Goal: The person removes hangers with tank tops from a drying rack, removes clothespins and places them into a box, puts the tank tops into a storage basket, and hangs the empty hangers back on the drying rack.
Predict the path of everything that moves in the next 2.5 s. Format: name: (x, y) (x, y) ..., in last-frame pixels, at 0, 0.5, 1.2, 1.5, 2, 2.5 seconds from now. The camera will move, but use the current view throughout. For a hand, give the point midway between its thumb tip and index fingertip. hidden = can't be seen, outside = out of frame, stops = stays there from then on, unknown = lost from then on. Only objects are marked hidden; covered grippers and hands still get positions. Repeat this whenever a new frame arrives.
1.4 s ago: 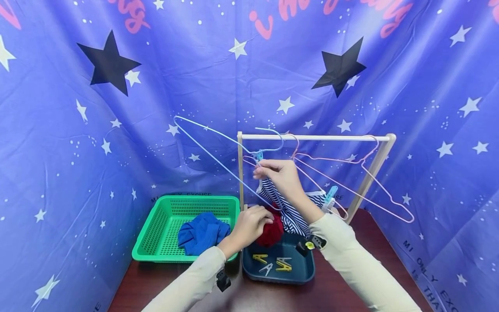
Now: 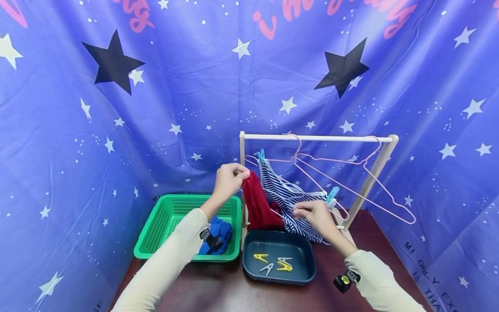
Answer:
red tank top: (259, 208) (259, 200) (255, 192) (251, 186) (252, 176) (249, 167)
light blue wire hanger: (281, 203) (283, 205) (283, 209) (283, 211) (287, 215) (287, 216)
left hand: (255, 172) (256, 156) (248, 142) (246, 134) (254, 118) (247, 98)
right hand: (301, 211) (299, 212) (300, 216) (300, 218) (302, 220) (303, 221)

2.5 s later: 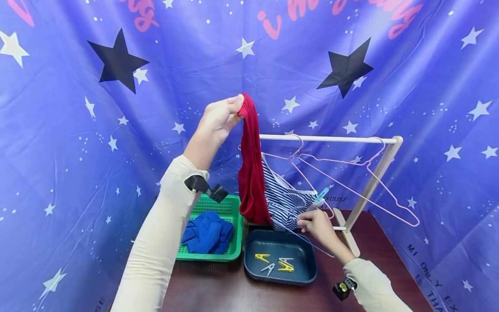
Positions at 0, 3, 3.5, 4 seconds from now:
red tank top: (252, 166) hidden (164, 174) (156, 168)

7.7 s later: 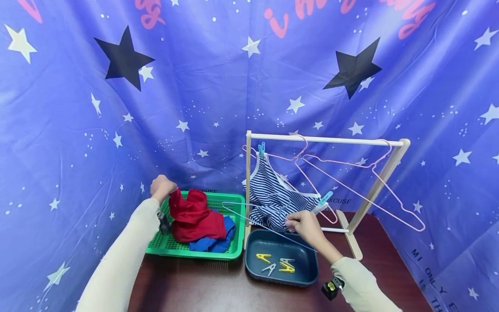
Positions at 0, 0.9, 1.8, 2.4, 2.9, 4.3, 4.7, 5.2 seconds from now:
light blue wire hanger: (272, 217) (263, 212) (264, 215) (266, 215) (266, 214) (272, 211) (273, 203) (291, 174)
left hand: (178, 190) (199, 209) (190, 227) (190, 223) (210, 205) (247, 227) stops
right hand: (292, 222) (285, 217) (285, 220) (288, 221) (287, 218) (293, 216) (295, 209) (323, 184)

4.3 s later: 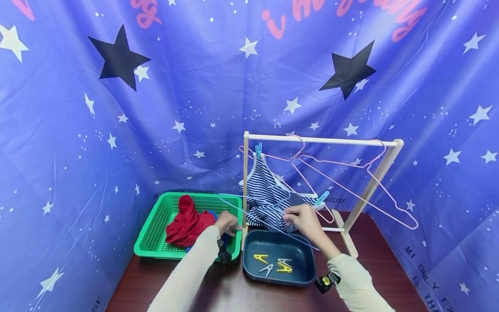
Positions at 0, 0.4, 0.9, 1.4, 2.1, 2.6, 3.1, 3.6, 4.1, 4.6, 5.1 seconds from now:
light blue wire hanger: (270, 211) (270, 203) (289, 175) (343, 154) (381, 180) (366, 182) (352, 177) (342, 176) (344, 178) (352, 179) (357, 179)
right hand: (291, 216) (292, 209) (321, 184) (375, 169) (423, 188) (399, 185) (375, 174) (362, 174) (364, 176) (369, 176) (375, 175)

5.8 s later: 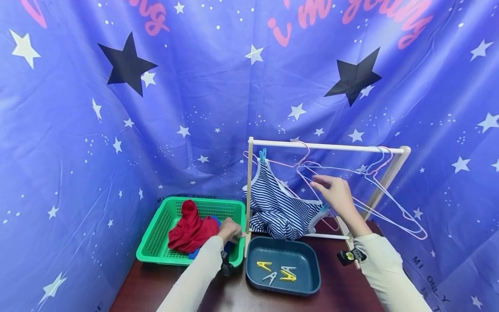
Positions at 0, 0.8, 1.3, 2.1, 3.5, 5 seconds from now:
pink wire hanger: (298, 179) (298, 179) (307, 177) (335, 174) (321, 195) (287, 190)
navy and white striped tank top: (280, 209) (280, 209) (289, 206) (306, 204) (304, 222) (284, 217)
blue clothespin: (263, 156) (263, 156) (270, 156) (295, 150) (278, 183) (244, 187)
right hand: (320, 180) (311, 180) (326, 174) (356, 170) (342, 193) (307, 183)

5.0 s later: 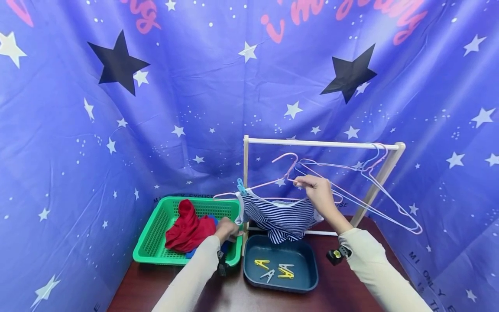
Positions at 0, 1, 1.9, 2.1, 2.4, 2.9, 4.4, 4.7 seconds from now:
pink wire hanger: (284, 188) (286, 194) (279, 198) (279, 198) (279, 198) (279, 202) stops
navy and white striped tank top: (281, 216) (281, 220) (278, 223) (278, 222) (278, 223) stops
blue clothespin: (241, 186) (245, 190) (240, 196) (240, 196) (239, 197) (238, 200) (235, 203) (235, 203)
left hand: (243, 233) (234, 219) (245, 192) (244, 193) (244, 194) (244, 196) stops
right hand: (303, 181) (305, 190) (297, 194) (297, 194) (297, 195) (297, 198) (295, 202) (295, 203)

